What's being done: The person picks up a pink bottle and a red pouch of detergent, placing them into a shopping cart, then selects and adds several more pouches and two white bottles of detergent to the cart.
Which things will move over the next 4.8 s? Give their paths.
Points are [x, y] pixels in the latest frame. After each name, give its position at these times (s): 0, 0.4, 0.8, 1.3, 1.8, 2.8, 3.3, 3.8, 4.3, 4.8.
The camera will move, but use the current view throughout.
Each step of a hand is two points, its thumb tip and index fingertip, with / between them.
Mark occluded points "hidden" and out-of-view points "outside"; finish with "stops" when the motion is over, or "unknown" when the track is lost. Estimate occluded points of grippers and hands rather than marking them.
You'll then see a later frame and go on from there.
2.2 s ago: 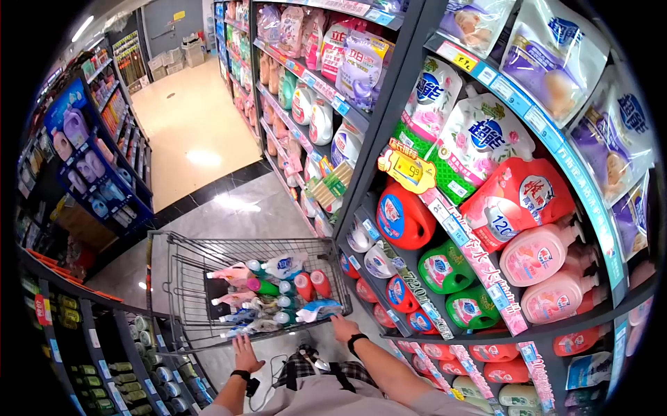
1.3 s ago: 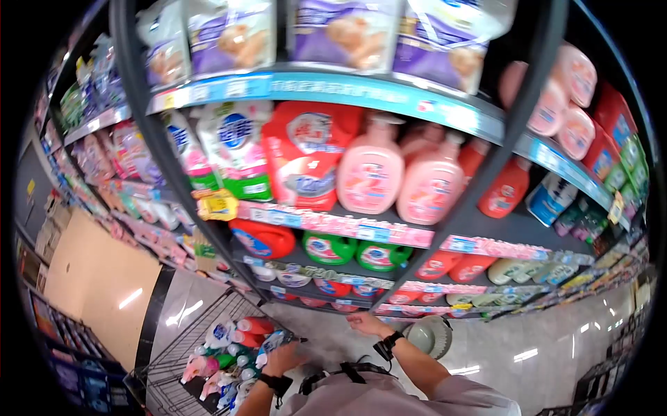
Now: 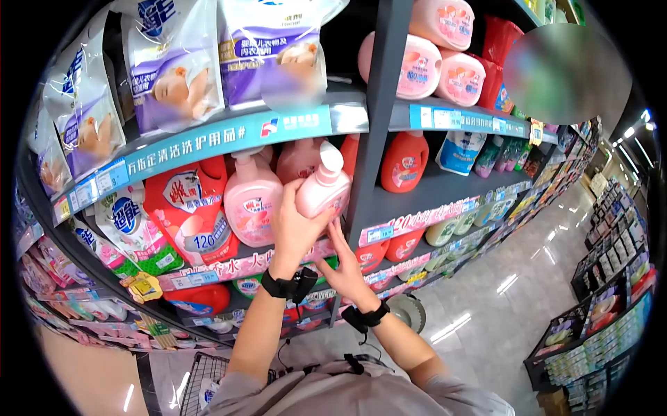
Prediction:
pink pump bottle: [323, 189] [318, 222] [322, 310] [286, 390] outside [216, 380] [216, 369] stops
left hand: [329, 206]/[304, 180] [332, 245]/[296, 211] [338, 321]/[306, 306] [293, 413]/[265, 401] outside [208, 384]/[197, 381] [215, 387]/[209, 383] [242, 415]/[237, 411] [270, 406]/[264, 397] [263, 293]/[248, 273]
right hand: [318, 257]/[333, 217] [331, 261]/[362, 216] [337, 326]/[326, 291] [297, 410]/[279, 389] outside [202, 373]/[200, 374] [212, 366]/[212, 367] [253, 399]/[251, 391] [273, 397]/[263, 391] [284, 249]/[287, 228]

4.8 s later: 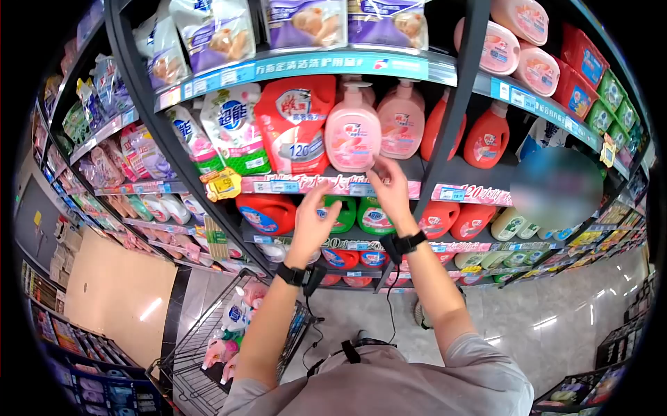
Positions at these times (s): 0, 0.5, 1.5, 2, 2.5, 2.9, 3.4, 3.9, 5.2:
pink pump bottle: [352, 133] [352, 129] [268, 293] [208, 368] [211, 388] [222, 390] [235, 383] stops
left hand: [337, 203]/[331, 182] [349, 144]/[327, 122] [277, 312]/[249, 290] [216, 380]/[198, 366] [220, 393]/[206, 389] [230, 394]/[219, 394] [231, 383]/[229, 389] [234, 386]/[233, 393] [294, 307]/[292, 300]
right hand: [368, 171]/[375, 156] [358, 142]/[372, 116] [276, 306]/[267, 270] [213, 376]/[199, 350] [214, 390]/[199, 378] [226, 390]/[215, 382] [237, 380]/[238, 371] [240, 378]/[242, 374] [306, 317]/[304, 313]

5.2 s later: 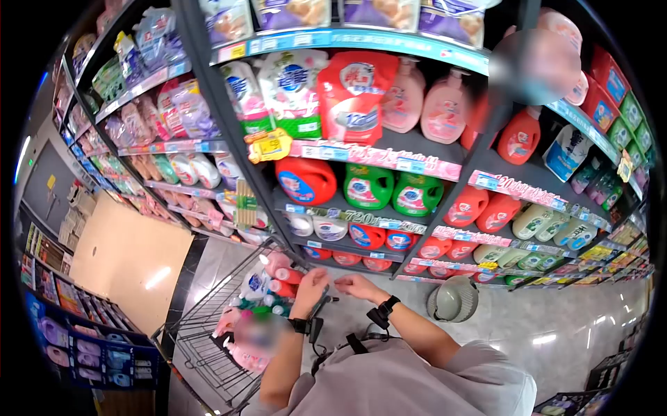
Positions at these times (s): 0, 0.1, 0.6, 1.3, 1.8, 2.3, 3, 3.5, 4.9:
red detergent pouch: [354, 97] [354, 97] [354, 97] [360, 103] [368, 94] [332, 213] [280, 332] [242, 324] [228, 319]
left hand: [328, 274]/[326, 267] [338, 256]/[335, 248] [346, 149]/[335, 137] [340, 104]/[330, 88] [335, 98]/[326, 85] [303, 224]/[301, 220] [260, 355]/[255, 355] [249, 344]/[241, 342] [261, 331]/[257, 330]
right hand: [337, 286]/[335, 283] [352, 267]/[349, 263] [393, 153]/[392, 144] [367, 105]/[375, 90] [370, 107]/[379, 87] [354, 191]/[346, 167] [284, 348]/[271, 334] [248, 338]/[244, 333] [268, 314]/[271, 309]

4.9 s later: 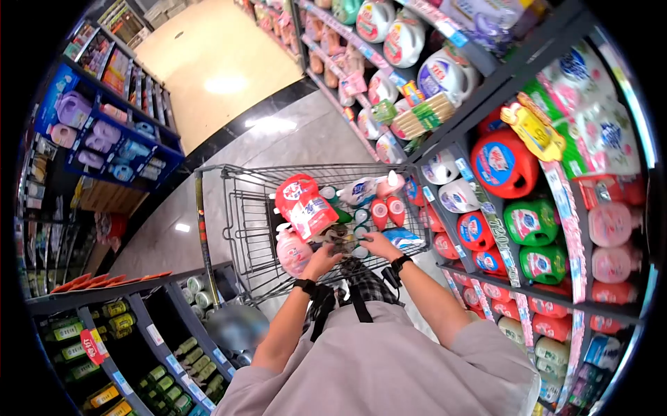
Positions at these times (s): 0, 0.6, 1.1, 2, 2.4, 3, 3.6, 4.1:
white and green floral detergent pouch: [602, 140] [602, 140] [602, 140] [602, 143] [603, 162] [596, 210] [412, 260] [324, 269]
left hand: [342, 254]/[333, 245] [395, 293]/[391, 278] [479, 293]/[481, 279] [579, 164]/[580, 142] [580, 168]/[585, 118] [591, 163]/[585, 151] [413, 261]/[387, 243] [325, 282]/[301, 263]
right hand: [358, 240]/[361, 233] [393, 289]/[393, 282] [473, 297]/[472, 287] [609, 171]/[616, 169] [610, 199]/[612, 195] [615, 249]/[621, 247] [473, 268]/[471, 258] [356, 265]/[358, 265]

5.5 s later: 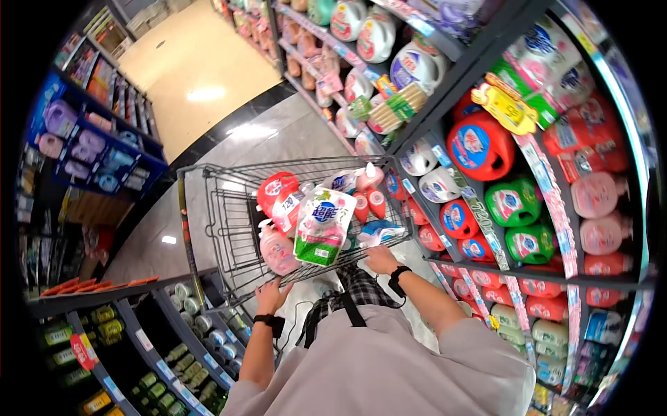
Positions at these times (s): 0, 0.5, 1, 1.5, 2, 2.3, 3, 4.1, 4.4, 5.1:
wire shopping cart: [292, 227] [292, 227] [292, 227] [256, 189] [234, 167] [233, 159] [245, 145] [231, 154] stops
white and green floral detergent pouch: [537, 57] [537, 57] [537, 57] [537, 57] [537, 57] [537, 57] [537, 57] [546, 62] [552, 68] [538, 91]
left hand: [292, 283]/[279, 277] [288, 282]/[280, 277] [271, 270]/[266, 266] [241, 243]/[237, 241] [226, 209]/[223, 213] [225, 202]/[222, 208] [354, 160]/[353, 150] [521, 79]/[526, 52] [525, 84]/[530, 59] [529, 81]/[531, 62]
right hand: [366, 260]/[367, 250] [364, 269]/[365, 245] [347, 251]/[347, 237] [318, 230]/[313, 206] [294, 181]/[295, 173] [294, 173]/[293, 166] [433, 147]/[434, 144] [555, 92]/[551, 84] [561, 97]/[554, 92] [555, 126]/[562, 117]

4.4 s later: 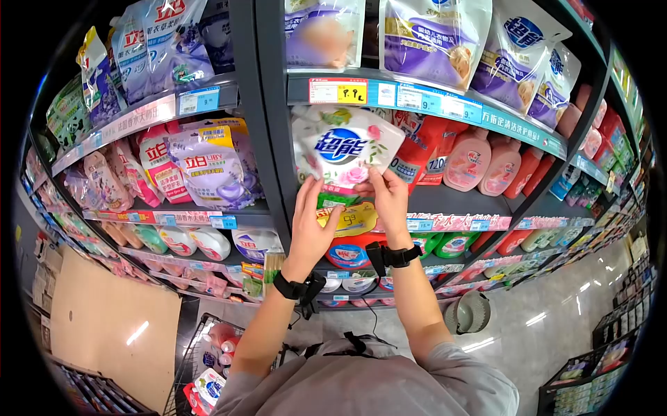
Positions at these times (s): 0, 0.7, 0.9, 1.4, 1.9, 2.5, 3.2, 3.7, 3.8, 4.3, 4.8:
white and green floral detergent pouch: [342, 153] [351, 207] [366, 245] [270, 348] [230, 396] [184, 383] [195, 367] [198, 371] [199, 372] [204, 374] [200, 369]
left hand: [337, 205]/[319, 176] [337, 197]/[323, 185] [333, 227]/[314, 211] [287, 335]/[272, 334] [233, 409]/[218, 403] [172, 389]/[176, 390] [205, 382]/[192, 376] [208, 386]/[198, 380] [208, 386]/[198, 381] [212, 387]/[203, 382] [202, 388]/[198, 385]
right hand: [373, 167]/[363, 166] [392, 215]/[391, 199] [403, 227]/[399, 213] [287, 318]/[277, 316] [226, 371]/[222, 370] [194, 373]/[198, 376] [219, 370]/[224, 373] [222, 362]/[226, 364] [210, 353]/[211, 351] [219, 351]/[220, 348] [216, 348]/[216, 349]

